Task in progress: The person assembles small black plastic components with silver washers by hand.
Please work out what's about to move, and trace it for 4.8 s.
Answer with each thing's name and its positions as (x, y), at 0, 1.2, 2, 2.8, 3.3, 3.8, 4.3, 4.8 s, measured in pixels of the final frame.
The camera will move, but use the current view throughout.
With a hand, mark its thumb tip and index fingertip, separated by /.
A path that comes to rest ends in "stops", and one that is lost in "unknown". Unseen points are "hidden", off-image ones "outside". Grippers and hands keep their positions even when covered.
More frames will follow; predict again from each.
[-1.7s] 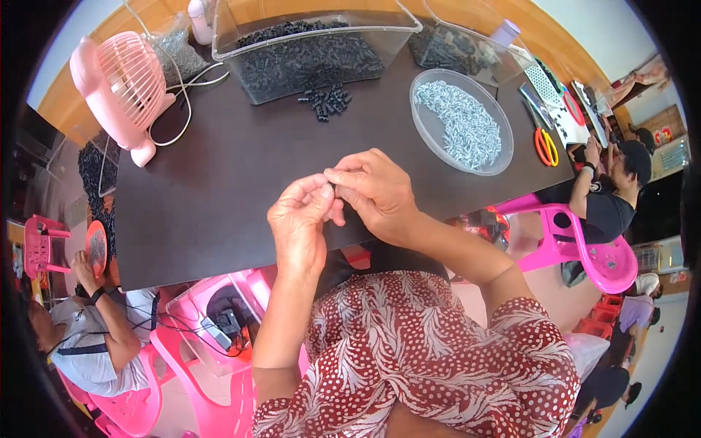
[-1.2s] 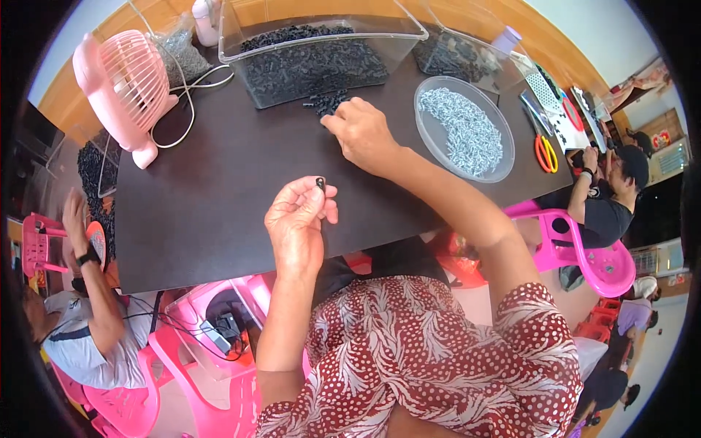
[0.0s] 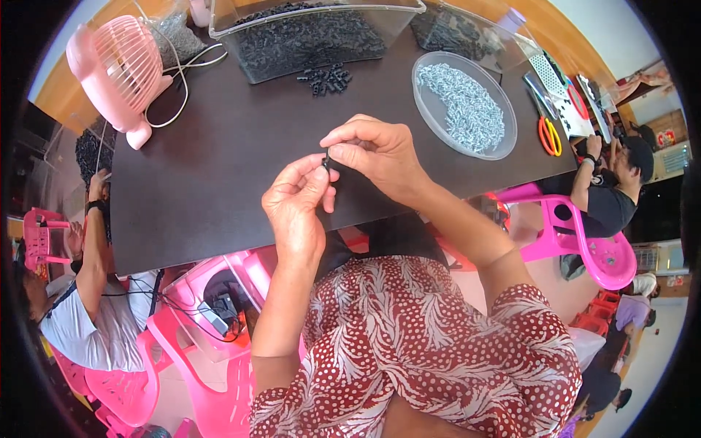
small black plastic component: (326, 164) (331, 172) (342, 184) (340, 193) (344, 205) (352, 187) (473, 1) hidden
left hand: (322, 167)/(323, 156) (324, 174)/(326, 164) (330, 185)/(333, 179) (328, 187)/(340, 190) (331, 195)/(341, 199) (334, 196)/(348, 186) (338, 186)/(345, 175) (291, 112)/(301, 96)
right hand: (336, 151)/(330, 145) (342, 176)/(337, 157) (343, 194)/(346, 171) (339, 197)/(340, 177) (339, 209)/(347, 193) (351, 196)/(352, 175) (474, 3)/outside (448, 15)/(449, 9)

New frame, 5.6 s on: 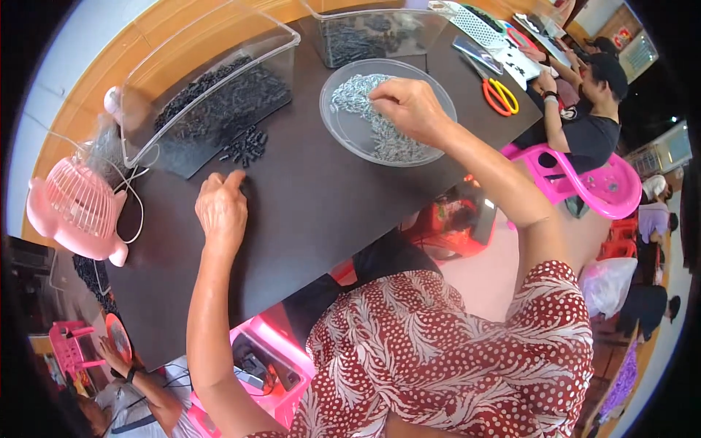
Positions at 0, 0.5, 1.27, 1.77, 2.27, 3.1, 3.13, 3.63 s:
small black plastic component: hidden hidden (314, 258) (293, 240) (289, 244) (274, 248) (274, 248) (265, 250)
small silver metal piece: hidden hidden hidden (339, 117) (290, 237) hidden hidden hidden
left hand: (233, 191)/(239, 179) (271, 236)/(263, 232) (309, 258)/(304, 250) (286, 244)/(289, 237) (279, 247)/(287, 241) (270, 258)/(272, 249) (270, 258)/(271, 248) (261, 256)/(260, 245)
right hand: (377, 101)/(375, 97) (354, 108)/(346, 107) (344, 111)/(349, 111) (346, 117)/(349, 113) (301, 231)/(296, 228) (294, 279)/(269, 260) (290, 264)/(266, 249) (271, 138)/(266, 137)

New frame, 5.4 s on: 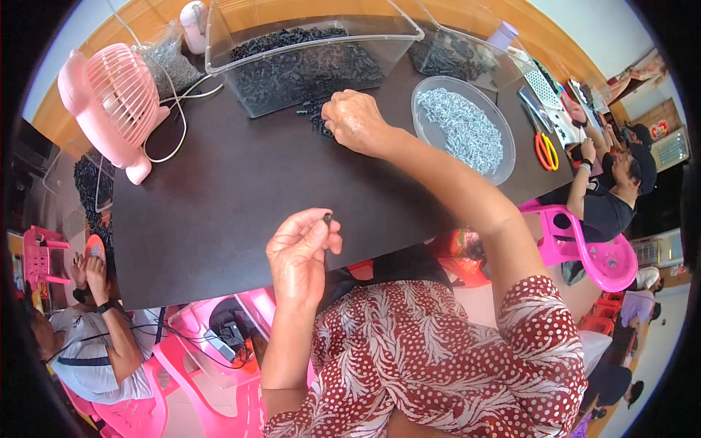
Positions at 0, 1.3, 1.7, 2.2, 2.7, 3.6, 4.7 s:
small black plastic component: (328, 218) (333, 219) (337, 222) (338, 229) (335, 223) (334, 231) (335, 242)
left hand: (318, 222)/(322, 212) (330, 224)/(329, 213) (333, 225)/(331, 217) (329, 220)/(333, 219) (324, 220)/(330, 219) (321, 229)/(333, 225) (324, 237)/(331, 235)
right hand: (330, 123)/(330, 118) (346, 210)/(346, 206) (342, 215)/(340, 210) (341, 215)/(338, 210) (340, 235)/(328, 207) (339, 241)/(331, 214) (338, 253)/(328, 226)

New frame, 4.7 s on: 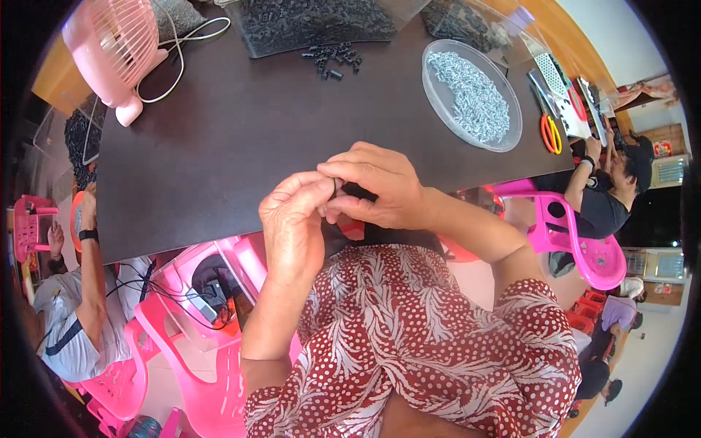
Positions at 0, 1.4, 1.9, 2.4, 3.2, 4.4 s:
small black plastic component: (334, 187) (337, 193) (358, 163) (449, 72) hidden hidden
left hand: (323, 180)/(330, 180) (325, 186)/(337, 189) (317, 184)/(323, 168) unknown
right hand: (336, 201)/(329, 167) (336, 198)/(335, 178) (357, 172)/(358, 149) (444, 84)/(448, 71) outside (430, 101)/(431, 100)

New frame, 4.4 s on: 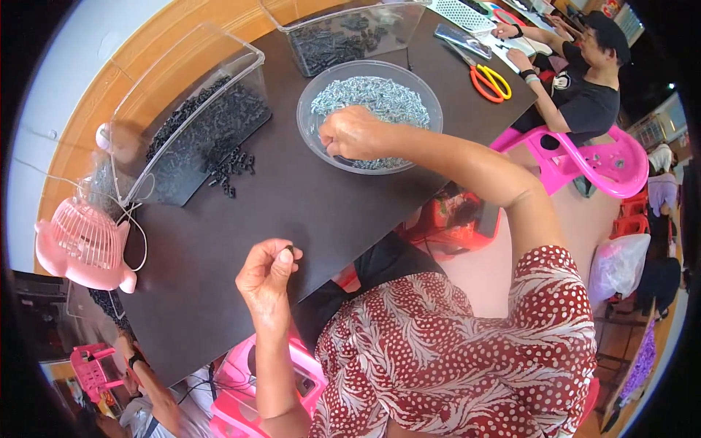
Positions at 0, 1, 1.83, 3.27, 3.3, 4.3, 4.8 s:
small black plastic component: (290, 250) (280, 254) (269, 263) (260, 262) (260, 263) (263, 269) (263, 269)
left hand: (287, 250)/(287, 246) (274, 256)/(276, 247) (265, 261)/(270, 256) (258, 265)/(259, 255) (258, 266)/(259, 256) (264, 272)/(256, 262) (262, 271)/(257, 261)
right hand: (331, 147)/(332, 144) (284, 240)/(276, 238) (275, 258)/(269, 255) (263, 217)/(261, 211) (263, 223)/(260, 218) (263, 259)/(263, 251) (263, 261)/(265, 259)

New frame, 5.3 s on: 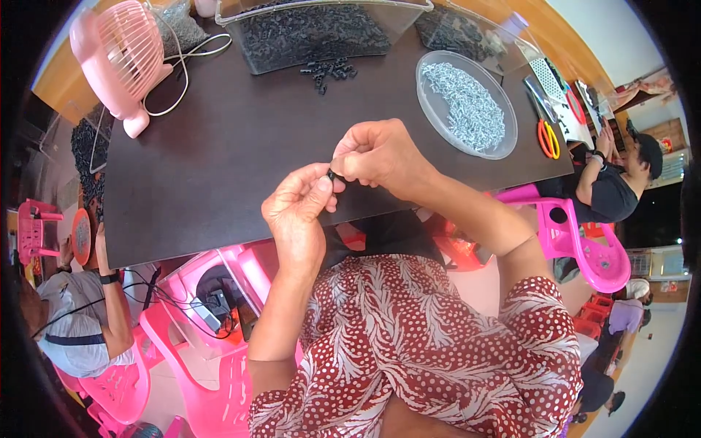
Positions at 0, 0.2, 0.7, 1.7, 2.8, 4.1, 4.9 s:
small black plastic component: (332, 175) (332, 176) (336, 179) (331, 175) (332, 174) (341, 196) hidden
left hand: (327, 176)/(326, 165) (329, 179)/(327, 167) (333, 180)/(332, 171) (329, 177)/(330, 169) (317, 171)/(329, 168) (329, 192)/(336, 190) (325, 185)/(326, 166)
right hand: (341, 164)/(341, 164) (342, 165)/(341, 166) (342, 168)/(344, 166) (333, 166)/(338, 166) (338, 187)/(340, 162) (338, 197)/(340, 182) (443, 65)/(442, 44)

